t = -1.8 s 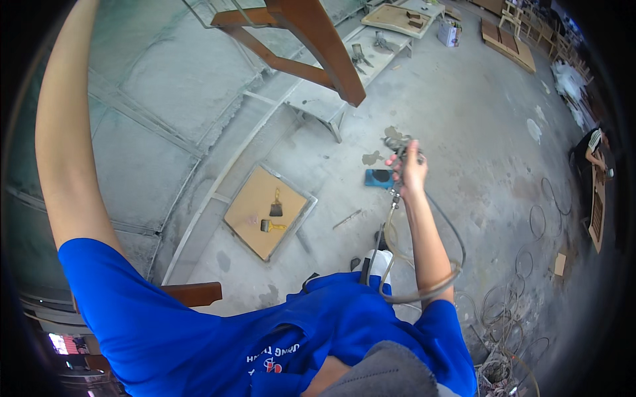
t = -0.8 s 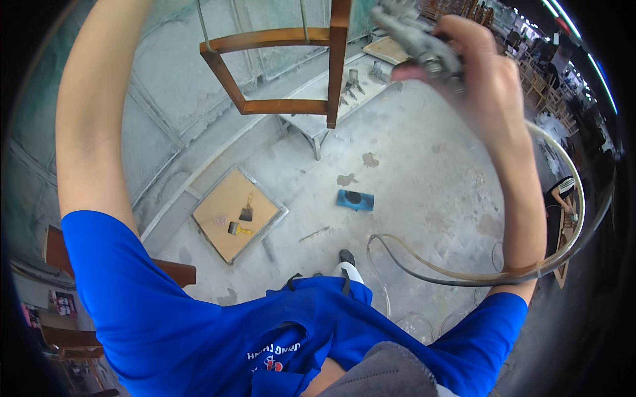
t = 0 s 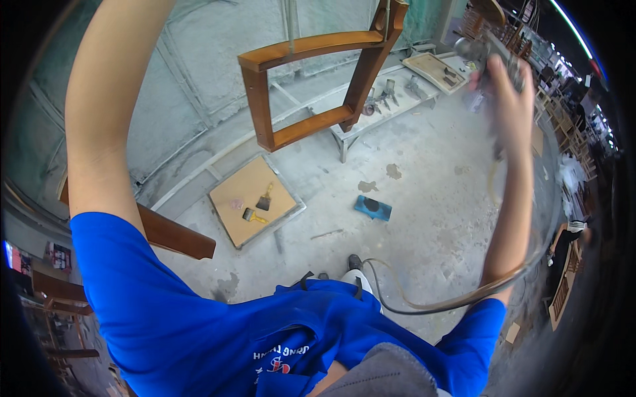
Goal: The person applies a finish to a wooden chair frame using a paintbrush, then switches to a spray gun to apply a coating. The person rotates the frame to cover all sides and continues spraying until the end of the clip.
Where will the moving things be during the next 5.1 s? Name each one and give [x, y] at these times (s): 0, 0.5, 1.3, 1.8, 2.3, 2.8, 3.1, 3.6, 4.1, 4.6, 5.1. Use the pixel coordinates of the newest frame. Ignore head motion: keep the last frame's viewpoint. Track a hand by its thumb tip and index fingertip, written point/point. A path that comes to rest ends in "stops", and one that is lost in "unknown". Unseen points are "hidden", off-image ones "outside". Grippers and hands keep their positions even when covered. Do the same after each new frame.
metal spray gun with hoses: [494, 62] [386, 94] [349, 220] [312, 280] [331, 320] [351, 362] [345, 360] [330, 355] [336, 372] [341, 382] [358, 366]
brown wooden chair side frame: [318, 84] [329, 75] [359, 64] stops
brown wooden chair side frame: [171, 234] [171, 234] [171, 234] [168, 179] [200, 227] [211, 279] [159, 290] [172, 317] [231, 361] [243, 366] [213, 247]
left hand: [267, 12]/outside [253, 13]/outside [210, 271]/[217, 261] [111, 202]/[108, 196] [146, 278]/[140, 273] [149, 338]/[150, 294] [157, 347]/[161, 310] [113, 372]/[144, 373] outside outside [234, 353]/[220, 338]
right hand: [484, 62]/[485, 63] [391, 83]/[394, 85] [348, 226]/[353, 209] [312, 294]/[312, 270] [329, 336]/[333, 312] [345, 375]/[354, 357] [340, 373]/[349, 355] [325, 366]/[332, 346] [330, 382]/[336, 365] [335, 392]/[342, 374] [351, 377]/[370, 363]

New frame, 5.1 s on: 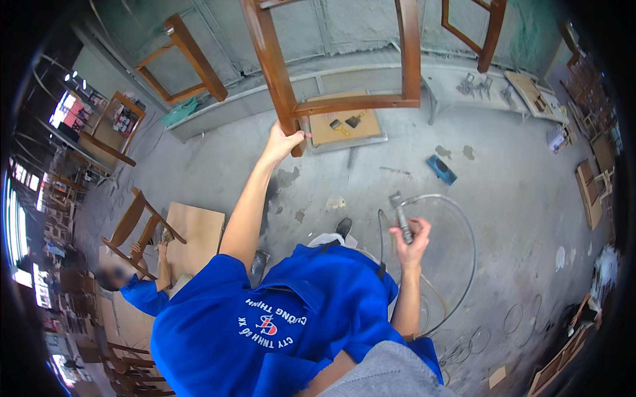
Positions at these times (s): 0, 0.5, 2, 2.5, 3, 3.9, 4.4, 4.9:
metal spray gun with hoses: [401, 216] [422, 257] [414, 31] [407, 37] [354, 70] outside outside [352, 63]
brown wooden chair side frame: [340, 55] [340, 85] [330, 37] [333, 35] [340, 32] [341, 25] [339, 34] [330, 47]
left hand: [303, 132]/[300, 117] [297, 174]/[296, 160] [310, 104]/[301, 97] [312, 97]/[303, 92] [322, 97]/[313, 91] [322, 86]/[311, 81] [320, 111]/[306, 104] [318, 137]/[301, 131]
right hand: [388, 229]/[414, 218] [398, 282]/[428, 265] [401, 32]/[417, 32] [398, 33]/[414, 34] [353, 90]/[377, 76] outside [372, 2]/outside [355, 77]/[352, 49]

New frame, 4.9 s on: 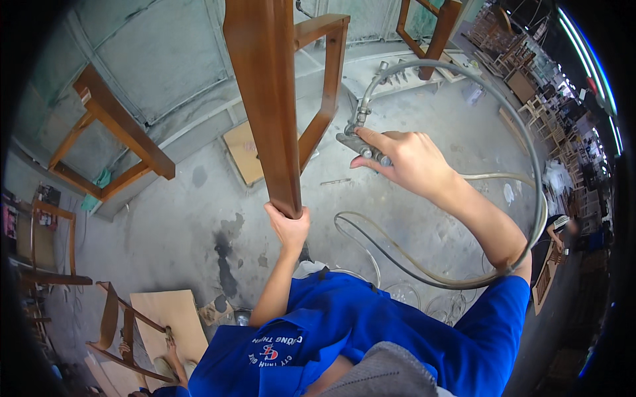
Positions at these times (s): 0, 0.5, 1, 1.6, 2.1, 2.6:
metal spray gun with hoses: [364, 145] [468, 129] [453, 210] [366, 288] [344, 304] outside
brown wooden chair side frame: [293, 99] [274, 102] [258, 110] [301, 116] [300, 113] [303, 96]
left hand: [300, 207]/[280, 205] [260, 221]/[251, 211] [233, 222]/[229, 204] [250, 245]/[249, 221] [247, 250]/[248, 227] [255, 220]/[253, 200]
right hand: [369, 161]/[362, 126] [451, 157]/[471, 117] [443, 230]/[459, 197] [389, 291]/[391, 275] [356, 310]/[357, 288] unknown

